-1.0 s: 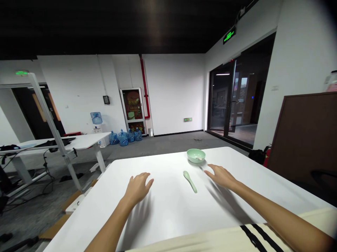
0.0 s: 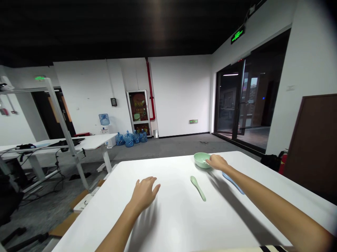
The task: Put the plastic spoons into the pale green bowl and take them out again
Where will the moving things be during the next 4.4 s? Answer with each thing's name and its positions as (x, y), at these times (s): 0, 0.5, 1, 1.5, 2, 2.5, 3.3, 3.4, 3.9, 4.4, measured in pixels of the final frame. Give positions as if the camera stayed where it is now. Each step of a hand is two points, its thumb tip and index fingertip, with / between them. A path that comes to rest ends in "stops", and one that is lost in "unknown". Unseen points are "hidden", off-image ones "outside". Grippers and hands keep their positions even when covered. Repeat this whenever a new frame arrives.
cream plastic spoon: (204, 162) (204, 160) (204, 157) (226, 162) (235, 175) (237, 178) stops
blue plastic spoon: (233, 183) (233, 183) (233, 183) (233, 183) (233, 183) (233, 183) (233, 183) (232, 181) (224, 178) (218, 184)
right hand: (206, 160)/(210, 163) (204, 162)/(207, 161) (207, 159)/(210, 164) (230, 168)/(234, 173) (241, 181)/(243, 184) (244, 187)/(245, 187) (235, 179)/(239, 182) (234, 182)/(237, 184) (226, 181)/(229, 184) (222, 186)/(227, 190)

